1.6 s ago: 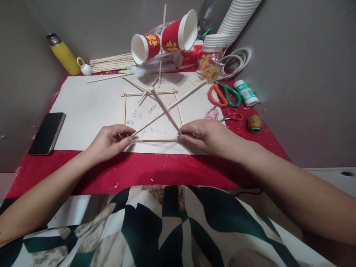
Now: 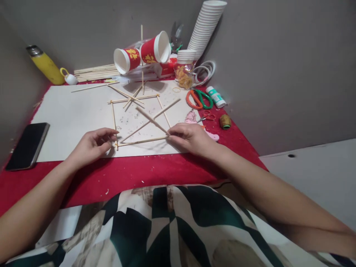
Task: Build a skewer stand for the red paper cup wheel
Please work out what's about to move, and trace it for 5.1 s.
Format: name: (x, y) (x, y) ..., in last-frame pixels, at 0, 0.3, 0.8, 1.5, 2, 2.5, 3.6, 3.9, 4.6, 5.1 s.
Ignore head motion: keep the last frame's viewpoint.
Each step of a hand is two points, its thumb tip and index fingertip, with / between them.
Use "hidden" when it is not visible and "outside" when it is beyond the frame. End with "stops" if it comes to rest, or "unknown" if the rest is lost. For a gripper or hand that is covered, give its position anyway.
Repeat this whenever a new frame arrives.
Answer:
X-shaped pair of wooden skewers: (152, 119) (159, 112) (154, 111) (150, 112) (149, 113) (149, 105) (145, 111) (143, 112) (147, 105) (147, 105)
left hand: (115, 143)/(118, 134) (116, 145)/(120, 136) (126, 146)/(127, 148) (124, 145)/(123, 147) (124, 146)/(122, 147) (121, 145)/(123, 142) (123, 142)/(123, 144) (123, 142)/(123, 143) (114, 133)/(115, 135) (118, 139)/(119, 134)
right hand: (169, 138)/(168, 140) (168, 137)/(167, 140) (169, 136)/(168, 139) (170, 137)/(168, 138) (171, 135)/(175, 140) (168, 134)/(172, 137) (168, 135)/(165, 130) (162, 133)/(161, 132) (163, 128)/(166, 131) (162, 128)/(164, 132)

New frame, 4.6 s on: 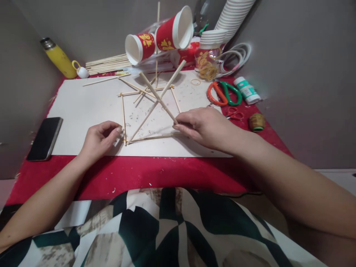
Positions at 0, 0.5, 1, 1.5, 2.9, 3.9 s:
X-shaped pair of wooden skewers: (159, 99) (159, 100) (157, 99) (162, 92) (160, 105) (163, 104)
left hand: (122, 131)/(123, 132) (126, 137)/(127, 131) (125, 138)/(127, 132) (133, 142)/(132, 139) (131, 142)/(130, 145) (128, 142)/(130, 137)

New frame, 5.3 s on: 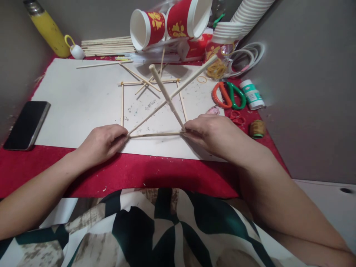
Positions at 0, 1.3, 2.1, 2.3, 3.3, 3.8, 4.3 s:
X-shaped pair of wooden skewers: (169, 99) (148, 96) (153, 102) (153, 103) (149, 106) (146, 82) (152, 68)
pink hot glue gun: (214, 112) (214, 112) (214, 112) (214, 112) (223, 123) (265, 133) (254, 132)
left hand: (128, 140)/(128, 140) (183, 120)/(179, 121) (182, 123)/(182, 128) (182, 123)/(182, 129) (183, 127)/(185, 129) (188, 118)/(185, 124) (190, 110)/(184, 116)
right hand: (185, 132)/(189, 139) (179, 126)/(179, 130) (219, 130)/(217, 123) (219, 131)/(217, 124) (223, 132)/(226, 127) (243, 141)/(233, 146) (231, 135)/(221, 149)

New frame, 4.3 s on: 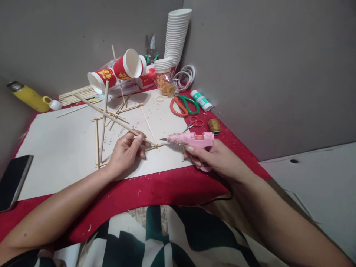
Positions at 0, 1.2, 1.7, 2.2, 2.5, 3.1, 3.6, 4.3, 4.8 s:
X-shaped pair of wooden skewers: (105, 114) (103, 118) (102, 122) (110, 143) (108, 140) (109, 137) (112, 131) (110, 131) (104, 134)
pink hot glue gun: (192, 141) (190, 146) (197, 142) (193, 143) (194, 145) (190, 151) (190, 152) (191, 153) (194, 151)
left hand: (145, 134)/(145, 139) (147, 135)/(146, 139) (146, 140)/(148, 144) (149, 149)/(154, 150) (148, 147)/(152, 149) (148, 147)/(151, 148) (148, 147)/(151, 150) (147, 147)/(150, 150) (144, 143)/(147, 144)
right hand: (184, 146)/(186, 158) (181, 153)/(180, 159) (184, 149)/(183, 152) (182, 149)/(179, 151) (184, 152)/(172, 144) (181, 160)/(168, 148) unknown

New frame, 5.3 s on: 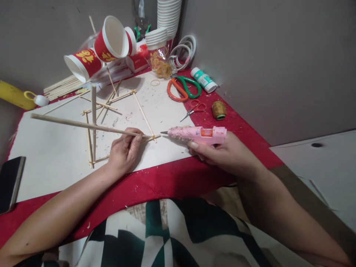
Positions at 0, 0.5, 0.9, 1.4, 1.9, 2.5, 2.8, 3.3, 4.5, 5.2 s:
X-shaped pair of wooden skewers: (94, 127) (97, 125) (101, 123) (109, 112) (116, 108) (119, 104) (119, 104) (119, 105) (117, 111) (109, 114)
pink hot glue gun: (200, 135) (201, 138) (193, 134) (157, 139) (141, 139) (134, 137) (131, 138) (133, 136) hidden (177, 126)
right hand: (186, 142)/(172, 133) (186, 143)/(173, 133) (182, 143)/(166, 133) (172, 146)/(160, 137) (165, 144)/(156, 138) (162, 141)/(167, 142) (158, 140)/(167, 140) (159, 139)/(165, 138) unknown

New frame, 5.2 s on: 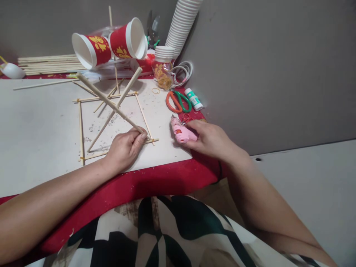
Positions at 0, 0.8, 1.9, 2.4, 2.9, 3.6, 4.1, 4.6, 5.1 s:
X-shaped pair of wooden skewers: (116, 108) (114, 109) (130, 106) (129, 106) (131, 106) (119, 111) (124, 113) (122, 117) (120, 123)
left hand: (146, 135)/(146, 143) (145, 134)/(146, 141) (147, 135)/(147, 143) (147, 135)/(147, 143) (147, 135)/(147, 145) (146, 138)/(148, 141) (143, 140)/(146, 135) unknown
right hand: (177, 142)/(182, 131) (187, 142)/(189, 133) (155, 143)/(158, 145) (154, 143)/(157, 146) (157, 141)/(158, 146) (144, 136)/(140, 132) (107, 148)/(105, 140) (103, 143)/(102, 144) (101, 147)/(100, 148)

